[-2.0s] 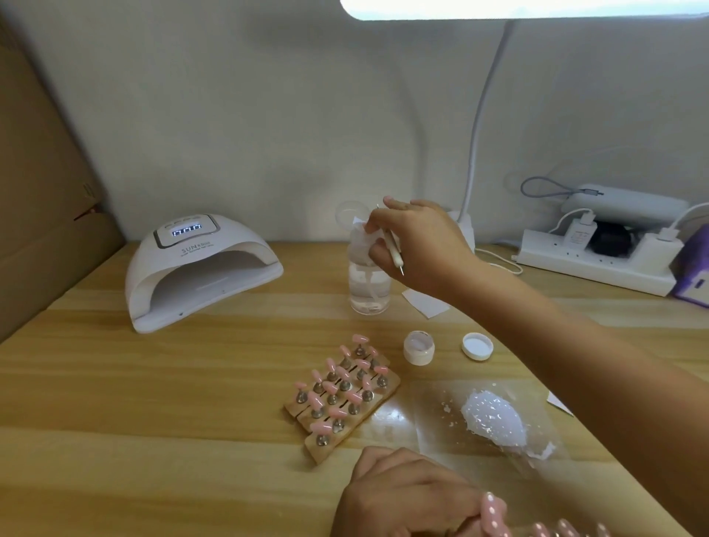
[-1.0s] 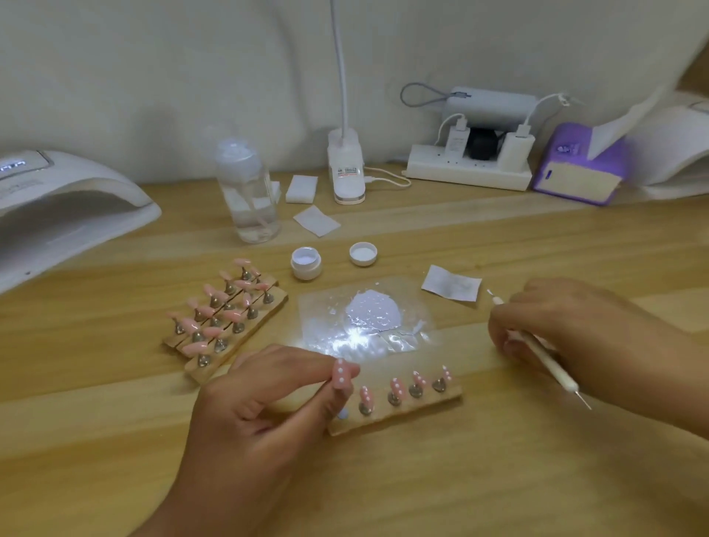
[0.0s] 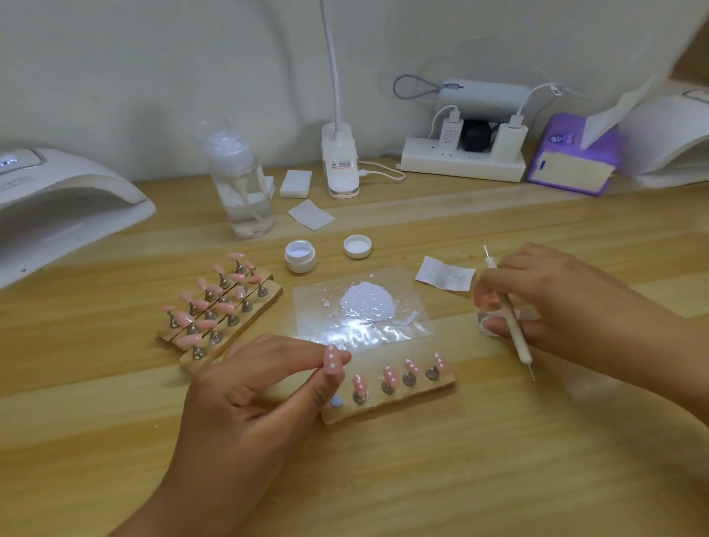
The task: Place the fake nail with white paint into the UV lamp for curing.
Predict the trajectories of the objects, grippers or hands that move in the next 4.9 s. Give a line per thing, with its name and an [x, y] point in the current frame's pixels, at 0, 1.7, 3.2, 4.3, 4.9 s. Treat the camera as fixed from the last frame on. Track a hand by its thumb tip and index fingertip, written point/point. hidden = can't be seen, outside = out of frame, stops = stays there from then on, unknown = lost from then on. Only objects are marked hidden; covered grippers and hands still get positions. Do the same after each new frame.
white dotting tool: [510, 313] hidden hidden [487, 298] [483, 303]
pink polka-dot fake nail on metal stand: [332, 361] hidden hidden [331, 378] [333, 395]

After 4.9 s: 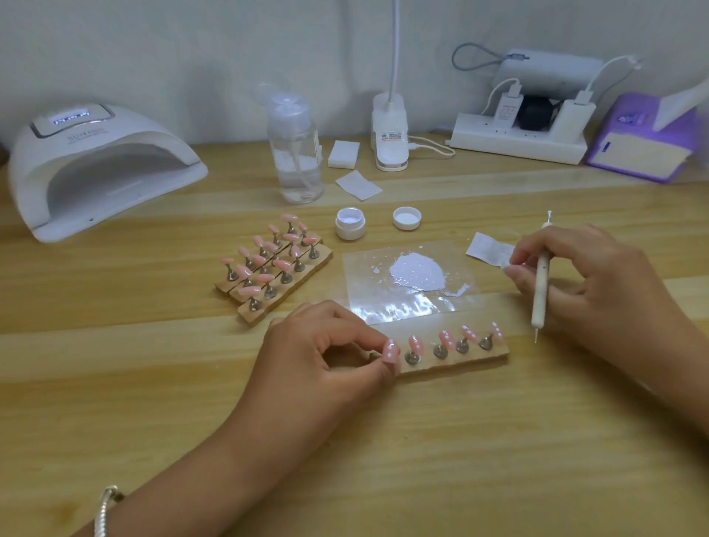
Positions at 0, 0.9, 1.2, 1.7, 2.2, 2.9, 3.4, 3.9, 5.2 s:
white dotting tool: [543, 279] [556, 271] [546, 284] [616, 275] [660, 304] outside outside outside outside
wooden strip of fake nails: [443, 357] [443, 357] [443, 357] [447, 342] [520, 318] [707, 232] outside outside hidden
pink polka-dot fake nail on metal stand: [391, 352] [389, 353] [387, 355] [397, 331] [469, 300] [634, 211] outside hidden hidden
left hand: [401, 360]/[401, 354] [412, 375]/[405, 359] [405, 373]/[404, 357] [421, 360]/[403, 351] [497, 337]/[477, 316] [592, 325]/[570, 234] outside/[671, 310] outside [685, 216]/[707, 204]
right hand: [510, 279]/[517, 272] [527, 254]/[522, 255] [517, 267]/[507, 257] [543, 291]/[524, 266] [577, 337]/[567, 276] outside outside outside outside

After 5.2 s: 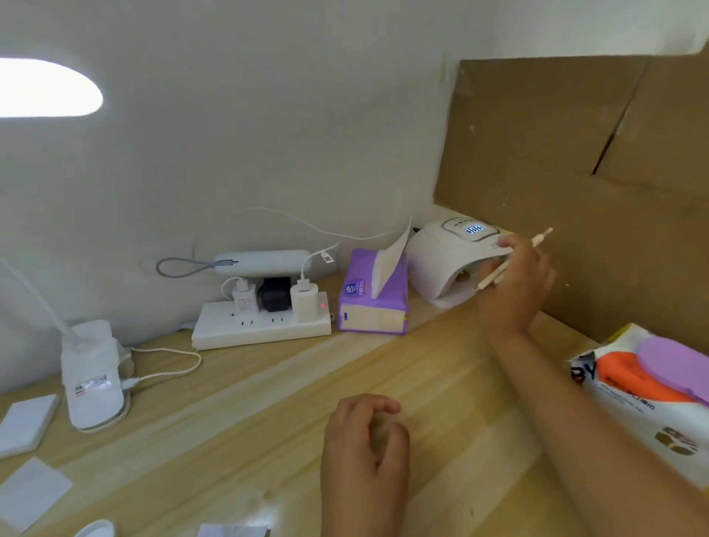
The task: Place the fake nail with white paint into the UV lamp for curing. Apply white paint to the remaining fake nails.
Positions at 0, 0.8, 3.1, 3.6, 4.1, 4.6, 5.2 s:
white dotting tool: [512, 261] [453, 223] hidden outside outside outside outside
left hand: [400, 428]/[410, 412] [381, 417]/[384, 397] unknown
right hand: [497, 262]/[502, 243] [444, 241]/[451, 212] unknown

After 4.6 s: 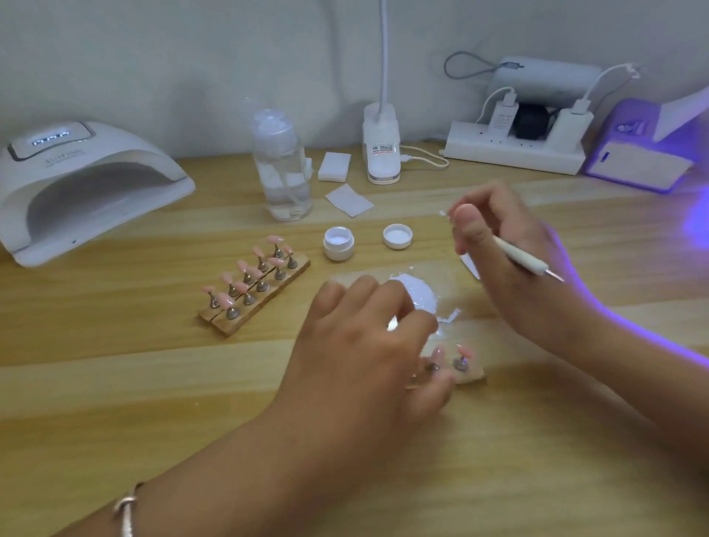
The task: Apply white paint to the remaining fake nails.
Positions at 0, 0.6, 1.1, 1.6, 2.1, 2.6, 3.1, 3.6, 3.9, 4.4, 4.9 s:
white dotting tool: [506, 248] [502, 243] [474, 259] [479, 255] [505, 261] [489, 276] [492, 276] [491, 275] [491, 275] [513, 238] [479, 255]
pink fake nail on metal stand: [463, 357] [409, 326] [368, 304] [370, 307] [385, 318] [396, 321] [399, 325] [398, 324] [397, 324] [394, 321] [387, 309]
left hand: [446, 364]/[428, 347] [475, 342]/[467, 360] [379, 313]/[376, 307] [376, 317]/[374, 312] [396, 333]/[386, 321] [404, 349]/[397, 323] [400, 345]/[398, 325] [401, 346]/[395, 325] [401, 343]/[396, 324] [404, 337]/[399, 320] [392, 327]/[393, 319]
right hand: [458, 208]/[451, 227] [443, 226]/[452, 269] [424, 247]/[437, 285] [429, 239]/[440, 281] [424, 232]/[436, 279] [398, 247]/[428, 299] [402, 255]/[422, 301] [397, 257]/[416, 304] [395, 259]/[414, 305] [443, 197]/[474, 251] [432, 224]/[428, 273]

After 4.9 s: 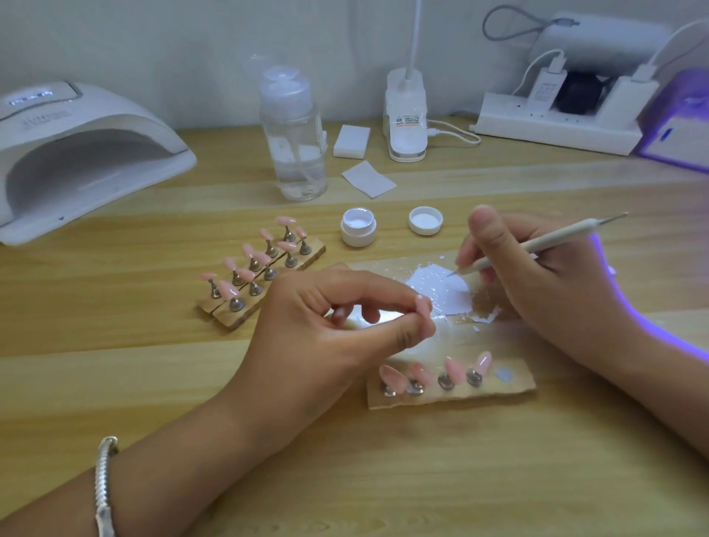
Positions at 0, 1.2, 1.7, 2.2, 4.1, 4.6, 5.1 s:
white dotting tool: [537, 244] [585, 293] hidden hidden hidden [578, 288] [608, 251]
right hand: [480, 203]/[468, 263] [461, 247]/[465, 310] unknown

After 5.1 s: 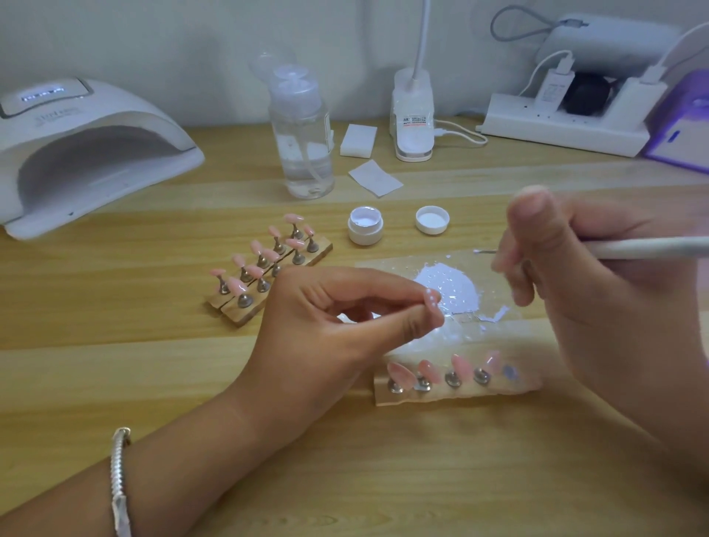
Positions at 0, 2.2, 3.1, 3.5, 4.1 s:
white dotting tool: [620, 249] [666, 372] hidden hidden [611, 345]
pink fake nail on metal stand: [432, 301] [539, 367] [524, 365] stops
left hand: [439, 316]/[438, 300] [464, 396]/[463, 371] [464, 395]/[463, 369] [466, 395]/[464, 373] [487, 395]/[474, 342]
right hand: [532, 180]/[504, 265] [501, 383]/[551, 355] unknown

